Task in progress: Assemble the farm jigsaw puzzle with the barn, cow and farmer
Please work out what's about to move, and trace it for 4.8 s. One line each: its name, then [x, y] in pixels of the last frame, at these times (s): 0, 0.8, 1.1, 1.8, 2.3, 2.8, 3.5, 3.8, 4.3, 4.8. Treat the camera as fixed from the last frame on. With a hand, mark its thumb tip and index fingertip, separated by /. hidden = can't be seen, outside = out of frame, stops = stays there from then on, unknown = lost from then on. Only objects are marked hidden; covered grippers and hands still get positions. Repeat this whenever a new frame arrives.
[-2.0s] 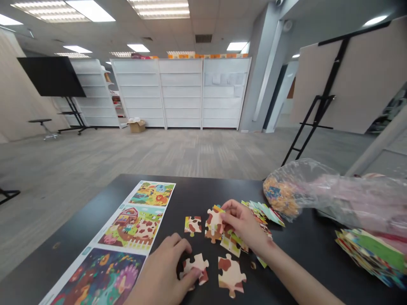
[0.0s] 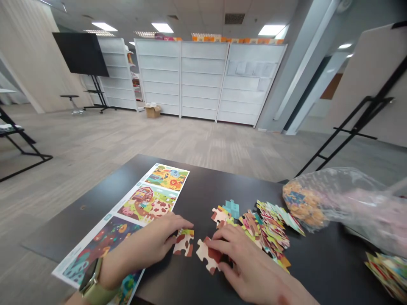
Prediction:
cow-spotted puzzle piece with yellow-green edge: [184, 242] [191, 256] [191, 257] [191, 256] [192, 257] [190, 239] [194, 236] [197, 236] stops
cream and brown cow puzzle piece: [209, 254] [211, 257] [210, 258] [210, 258] [212, 259] [212, 264] [209, 267] [203, 270] [201, 264] [201, 265]
left hand: [173, 237]/[193, 229] [186, 270]/[205, 239] [187, 270]/[207, 251] [187, 268]/[204, 247] [188, 269]/[206, 247] [189, 246]/[199, 234] [186, 246]/[202, 231] [192, 244]/[201, 232] [185, 244]/[202, 242] [190, 243]/[199, 244]
right hand: [223, 266]/[210, 257] [214, 270]/[205, 252] [215, 269]/[206, 258] [214, 269]/[207, 259] [209, 274]/[205, 255] [218, 273]/[200, 265] [213, 283]/[212, 262] [213, 288]/[200, 263] [212, 276]/[201, 268] [214, 275]/[202, 276]

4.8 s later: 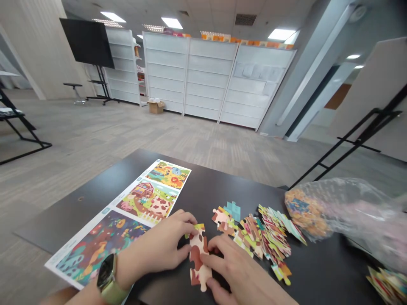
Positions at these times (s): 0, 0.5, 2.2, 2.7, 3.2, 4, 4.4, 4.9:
cow-spotted puzzle piece with yellow-green edge: [198, 238] [194, 248] hidden hidden [215, 251] [196, 236] [199, 243] [199, 242]
cream and brown cow puzzle piece: [200, 268] [213, 255] hidden hidden [201, 245] [191, 266] [202, 274] [203, 275]
cream and brown cow puzzle piece: hidden [251, 277] [251, 277] [247, 265] [244, 254] [231, 265] [234, 265] [223, 266]
left hand: [190, 244]/[200, 246] [178, 246]/[188, 255] unknown
right hand: [213, 280]/[201, 280] [227, 248]/[224, 259] [241, 239]/[231, 239] [226, 260]/[225, 258] [252, 256]/[234, 250] [247, 287]/[224, 259] [242, 280]/[229, 256] [224, 281]/[215, 257]

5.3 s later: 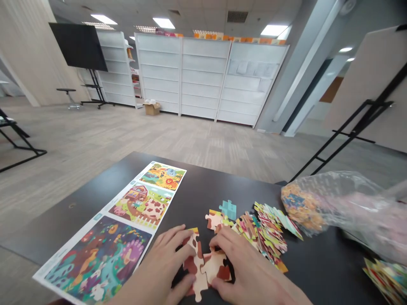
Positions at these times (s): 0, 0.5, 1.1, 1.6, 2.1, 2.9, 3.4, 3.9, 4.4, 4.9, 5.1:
cow-spotted puzzle piece with yellow-green edge: [193, 242] [196, 252] [197, 254] [195, 257] [195, 259] [195, 259] [192, 260] [193, 258] [187, 245] hidden hidden
cream and brown cow puzzle piece: [197, 275] [198, 287] [194, 285] [193, 287] [192, 288] [192, 288] [191, 290] [194, 290] [198, 278] [197, 252] [198, 253]
cream and brown cow puzzle piece: [216, 267] [214, 252] [214, 253] [211, 242] [209, 252] [210, 258] [210, 259] [216, 249] [223, 250] [221, 253] [220, 256]
left hand: [185, 276]/[196, 266] [180, 292]/[196, 280] [183, 288]/[201, 261] [185, 297]/[195, 269] [181, 300]/[199, 270] [185, 299]/[199, 270] [186, 298]/[198, 263] outside/[197, 259] [181, 302]/[201, 289] [189, 295]/[198, 258] [194, 300]/[199, 262]
right hand: [221, 280]/[212, 258] [215, 261]/[207, 241] [218, 261]/[213, 246] [212, 238]/[211, 228] [216, 250]/[211, 245] [213, 270]/[199, 241] [230, 281]/[201, 245] [217, 268]/[206, 237] [220, 267]/[215, 240] [212, 272]/[213, 250] [218, 270]/[211, 254]

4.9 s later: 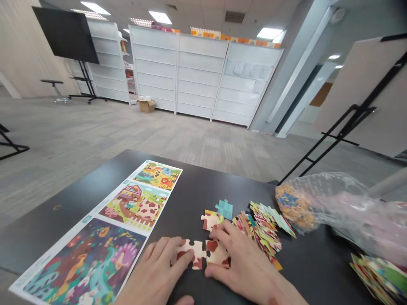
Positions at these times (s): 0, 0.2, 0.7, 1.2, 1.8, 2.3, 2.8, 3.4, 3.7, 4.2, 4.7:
cream and brown cow puzzle piece: [193, 253] [195, 254] [194, 258] [188, 244] [190, 248] [182, 259] [181, 260] [182, 260] [180, 257] [177, 262] [181, 257]
cream and brown cow puzzle piece: [217, 253] [216, 256] [216, 259] [234, 277] [234, 277] hidden hidden hidden hidden hidden hidden
cow puzzle piece with yellow-orange edge: [211, 221] [211, 221] [211, 221] [211, 221] [214, 236] [198, 253] [194, 257] [195, 256] [196, 254] [198, 259] [200, 255]
left hand: [185, 299]/[194, 260] [190, 303]/[196, 264] [180, 297]/[195, 264] [184, 286]/[189, 250] [172, 284]/[191, 255] [165, 300]/[186, 274] [161, 298]/[185, 275] [168, 294]/[187, 278] [169, 304]/[197, 272] [161, 268]/[175, 258] [162, 268]/[180, 271]
right hand: [209, 274]/[210, 251] [215, 272]/[208, 255] [216, 270]/[209, 258] [245, 224]/[234, 220] [217, 240]/[207, 228] [203, 278]/[194, 248] [203, 268]/[190, 261] [203, 258]/[192, 262] [202, 257]/[192, 265] [207, 264]/[193, 256] [207, 273]/[192, 244]

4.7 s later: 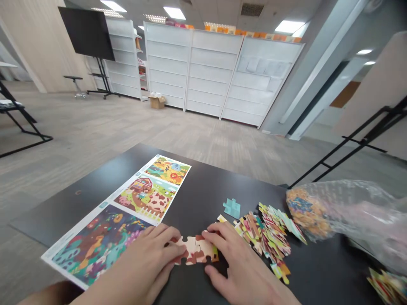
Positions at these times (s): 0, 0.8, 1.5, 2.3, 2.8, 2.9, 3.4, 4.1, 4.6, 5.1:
cow-spotted puzzle piece with yellow-green edge: hidden hidden [190, 246] [191, 239] [190, 241] [191, 245] [192, 249] [194, 240] [206, 244] [221, 256]
cream and brown cow puzzle piece: [189, 249] [190, 249] [194, 274] [191, 272] [191, 276] [189, 282] [189, 288] [177, 253] hidden hidden
cow puzzle piece with yellow-orange edge: [207, 249] [207, 245] [225, 267] [209, 267] [213, 265] [215, 255] [209, 252] [202, 268] [208, 272] [219, 284]
left hand: [170, 257]/[187, 262] [171, 268]/[192, 258] [184, 284]/[194, 273] [181, 284]/[194, 268] [180, 286]/[189, 278] [179, 290]/[188, 283] [176, 301]/[191, 291] [173, 245]/[186, 244] [197, 263]/[208, 246] [212, 285]/[224, 265]
right hand: [213, 268]/[199, 238] [217, 259]/[205, 236] [221, 250]/[211, 254] [211, 280]/[200, 280] [218, 280]/[205, 275] [218, 271]/[204, 264] [213, 264]/[200, 263] [224, 259]/[204, 254] [258, 222]/[243, 209] [277, 213]/[263, 202]

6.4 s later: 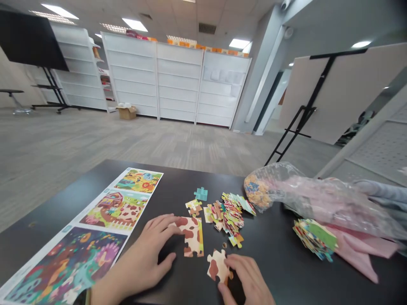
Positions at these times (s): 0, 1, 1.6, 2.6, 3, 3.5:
cream and brown cow puzzle piece: [219, 266] [185, 280] [181, 277] [195, 270] stops
left hand: [165, 254]/[184, 238] [177, 290]/[181, 272] [174, 280]/[171, 274] [182, 279]/[189, 275] [181, 280]/[188, 275] [177, 280]/[191, 271]
right hand: [228, 283]/[222, 265] [210, 271]/[197, 266] [209, 268]/[197, 270] [211, 269]/[199, 271] [207, 288]/[193, 270] [203, 290]/[194, 277]

